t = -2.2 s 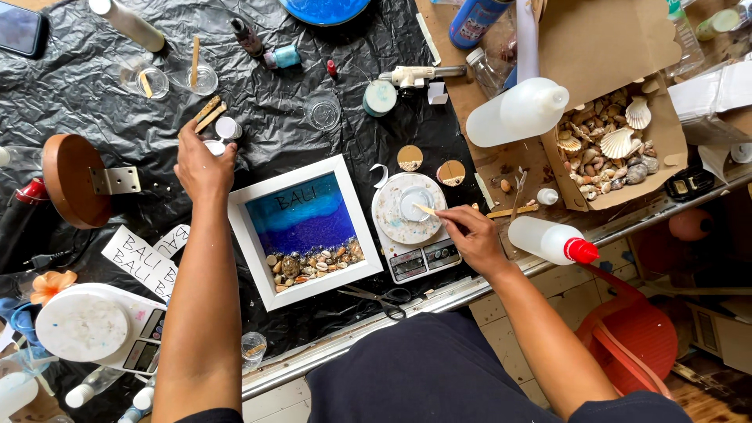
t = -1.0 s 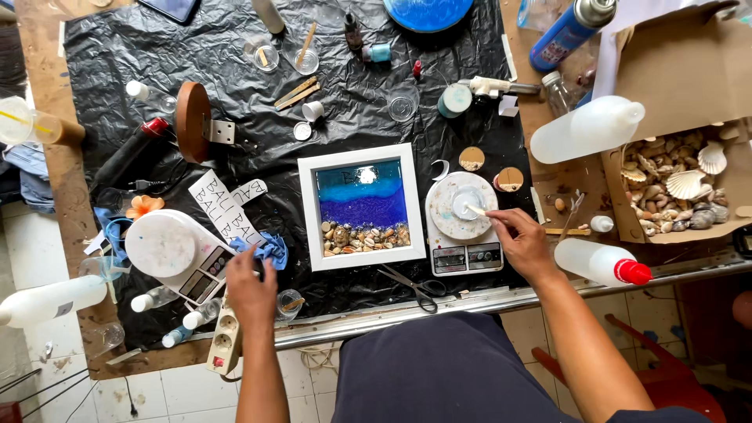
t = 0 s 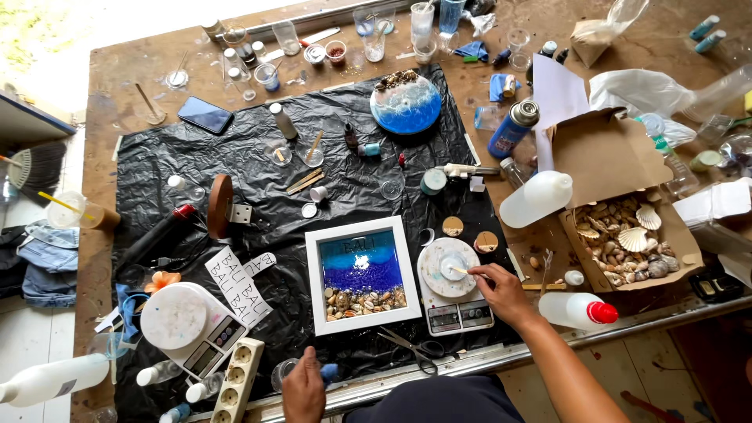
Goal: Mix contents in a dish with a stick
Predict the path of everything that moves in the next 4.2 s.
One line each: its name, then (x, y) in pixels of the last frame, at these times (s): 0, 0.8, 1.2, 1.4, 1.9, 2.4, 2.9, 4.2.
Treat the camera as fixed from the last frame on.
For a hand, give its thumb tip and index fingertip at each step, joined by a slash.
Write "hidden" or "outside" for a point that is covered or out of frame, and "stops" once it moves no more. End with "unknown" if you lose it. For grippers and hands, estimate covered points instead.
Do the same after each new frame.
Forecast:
crumpled blue cloth: (328, 372) (330, 368) (341, 365) (364, 368) (357, 359) (352, 362) stops
left hand: (311, 352)/(323, 377) (315, 355)/(316, 378) (332, 370)/(341, 349) (353, 378)/(359, 349) (366, 375)/(360, 349) (349, 361)/(341, 350) (347, 374)/(341, 364) (453, 292)/(446, 260)

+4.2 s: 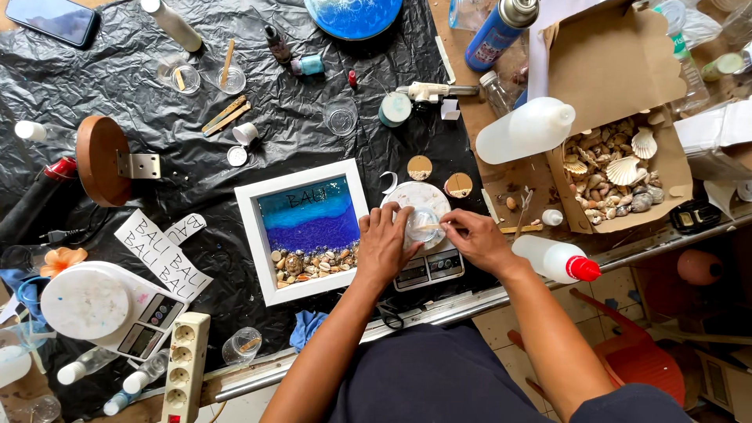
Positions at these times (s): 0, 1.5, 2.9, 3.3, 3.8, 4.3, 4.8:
small clear cup of white mixture: (422, 226) (422, 231) (423, 242) (406, 266) (396, 297) (401, 328) (369, 354)
wooden stirring stick: (431, 227) (437, 229) (431, 238) (415, 261) (427, 290) (429, 320) (393, 359)
left hand: (418, 246)/(410, 211) (410, 251)/(411, 214) (426, 259)/(413, 212) (376, 240)/(421, 239) (348, 267)/(409, 271) (339, 298)/(415, 300) (301, 328)/(387, 322)
right hand: (444, 227)/(440, 223) (450, 231)/(447, 227) (447, 239)/(440, 242) (428, 265)/(428, 276) (447, 307)/(446, 298) (457, 329)/(455, 320) (409, 369)/(404, 362)

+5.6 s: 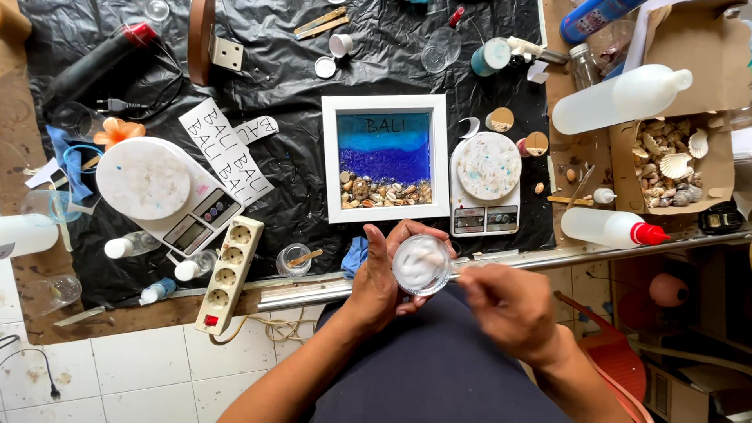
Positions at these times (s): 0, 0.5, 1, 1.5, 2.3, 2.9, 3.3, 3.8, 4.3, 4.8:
small clear cup of white mixture: (422, 264) (410, 263) (421, 255) (425, 280) (422, 277) (420, 276) (420, 280) (423, 279) (428, 281) (433, 283)
wooden stirring stick: (447, 270) (430, 268) (441, 262) (445, 277) (448, 278) (444, 284) (447, 292) (447, 273) (450, 265) (455, 276)
left hand: (371, 227)/(442, 242) (363, 226)/(430, 241) (364, 214)/(441, 228) (371, 241)/(447, 251) (365, 231)/(445, 246) (364, 231)/(446, 245) (371, 245)/(439, 254) (363, 235)/(448, 248) (373, 241)/(448, 255) (383, 242)/(455, 256)
right hand: (466, 285)/(464, 275) (443, 282)/(439, 273) (456, 266)/(451, 265) (458, 284)/(451, 278) (478, 284)/(465, 276) (466, 288)/(453, 282) (469, 305)/(467, 299) (472, 279)/(466, 271) (477, 275)/(468, 264) (485, 283)/(469, 273)

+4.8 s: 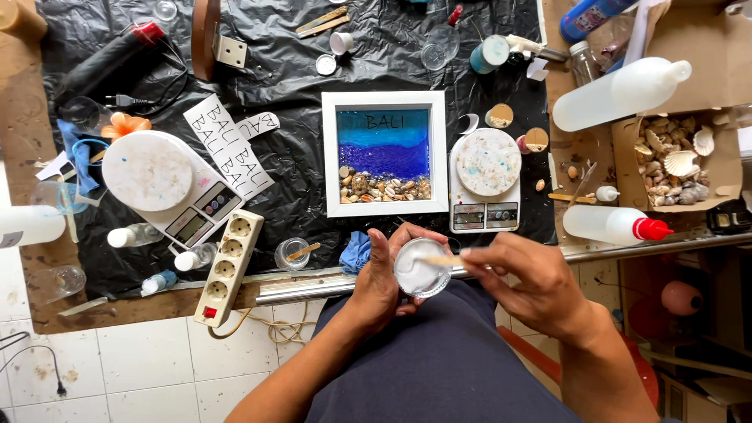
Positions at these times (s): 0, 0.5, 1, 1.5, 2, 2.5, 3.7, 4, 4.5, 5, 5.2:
small clear cup of white mixture: (422, 268) (421, 265) (421, 264) (419, 261) (423, 262) (425, 264) (431, 262) (426, 252) stops
wooden stirring stick: (444, 261) (449, 261) (452, 256) (449, 271) (453, 278) (452, 270) (460, 252) (452, 258) (442, 255) (446, 263) (450, 245)
left hand: (370, 225)/(445, 242) (366, 219)/(447, 237) (365, 223)/(445, 235) (366, 220)/(440, 233) (372, 220)/(443, 234) (380, 228)/(444, 239) (386, 222)/(451, 236) (382, 213)/(446, 224) (388, 220)/(446, 225) stops
right hand: (474, 267)/(458, 257) (478, 269)/(464, 260) (478, 265)/(464, 255) (477, 276)/(464, 270) (479, 282)/(465, 280) (477, 283)/(473, 275) (485, 265)/(473, 261) (471, 263)/(462, 261) (463, 265)/(454, 263) (462, 266)/(454, 264) (473, 256)/(462, 252)

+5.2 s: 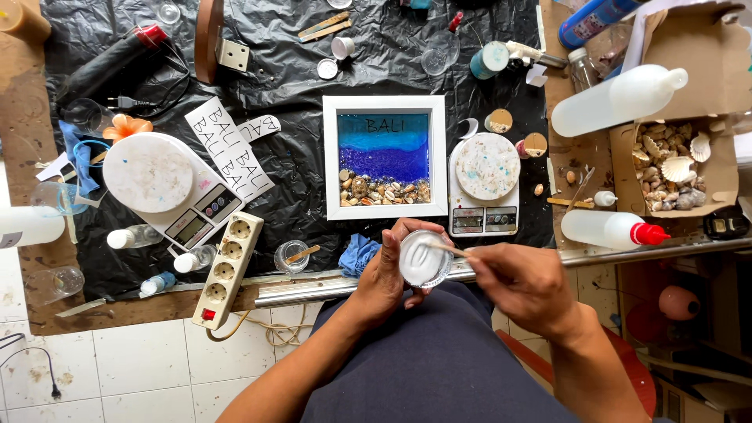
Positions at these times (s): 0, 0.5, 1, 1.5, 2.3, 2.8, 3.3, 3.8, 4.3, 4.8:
wooden stirring stick: (450, 249) (453, 254) (451, 264) (437, 268) (433, 258) (431, 266) (454, 247) (464, 261) (456, 279) (463, 274)
left hand: (386, 228)/(442, 233) (384, 222)/(442, 228) (386, 224)/(442, 230) (389, 221)/(444, 228) (384, 218)/(442, 225) (383, 220)/(441, 225) (395, 231)/(436, 227) (391, 229)/(437, 227) (401, 228)/(446, 235) (401, 230)/(449, 237)
right hand: (473, 260)/(462, 256) (484, 263)/(470, 252) (475, 268)/(464, 263) (464, 273)/(449, 264) (459, 266)/(445, 257) (457, 269)/(443, 263) (472, 270)/(472, 258) (488, 281)/(484, 270) (478, 297)/(475, 284) (485, 290)/(484, 281)

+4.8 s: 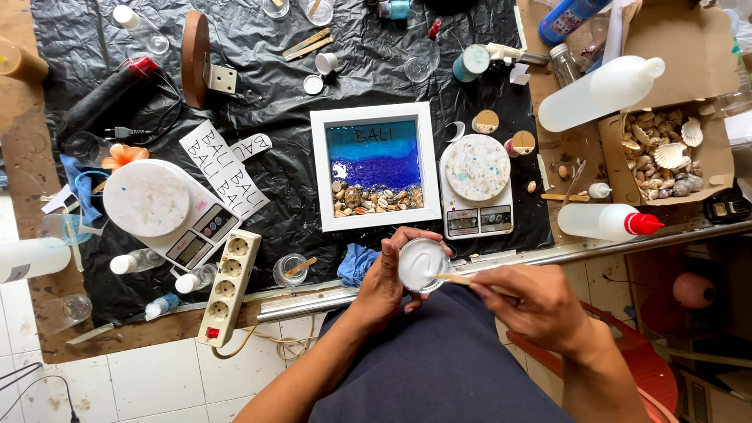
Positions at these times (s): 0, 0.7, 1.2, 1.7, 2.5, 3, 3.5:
wooden stirring stick: (454, 278) (434, 268) (434, 279) (445, 274) (445, 257) (439, 276) (462, 261)
right hand: (476, 294)/(475, 285) (458, 275)/(446, 267) (450, 294)/(448, 281) (469, 290)/(470, 283) (466, 268)/(459, 264) (460, 283)/(455, 279) (477, 271)/(473, 268)

